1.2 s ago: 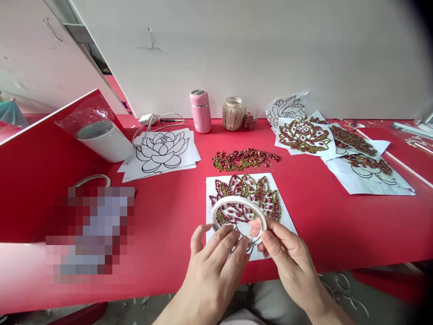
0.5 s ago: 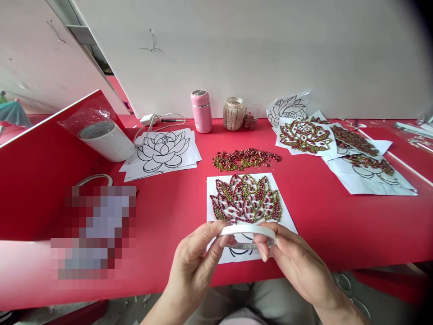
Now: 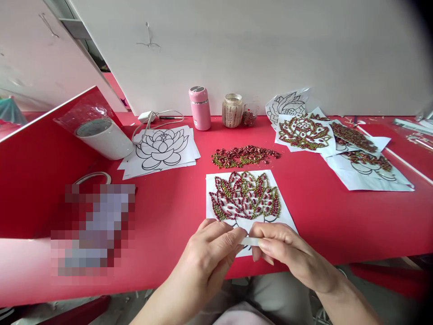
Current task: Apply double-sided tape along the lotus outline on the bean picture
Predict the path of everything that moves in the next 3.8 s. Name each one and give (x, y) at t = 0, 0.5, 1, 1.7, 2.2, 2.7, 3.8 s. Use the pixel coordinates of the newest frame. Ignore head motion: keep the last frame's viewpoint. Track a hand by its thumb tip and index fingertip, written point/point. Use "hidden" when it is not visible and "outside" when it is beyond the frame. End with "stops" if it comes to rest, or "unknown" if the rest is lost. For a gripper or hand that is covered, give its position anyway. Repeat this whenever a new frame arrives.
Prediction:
white double-sided tape roll: (246, 242) (245, 248) (247, 243) (244, 238) (243, 243) (244, 242) (240, 248)
left hand: (236, 248)/(253, 241) (238, 253)/(235, 271) (229, 245)/(233, 264) (221, 234)/(231, 258) (236, 240)/(233, 262) (235, 239)/(233, 258) (238, 242)/(225, 263)
right hand: (259, 241)/(258, 262) (265, 242)/(263, 265) (267, 236)/(268, 259) (267, 234)/(268, 257) (252, 242)/(256, 260) (255, 238)/(255, 258) (252, 253)/(247, 260)

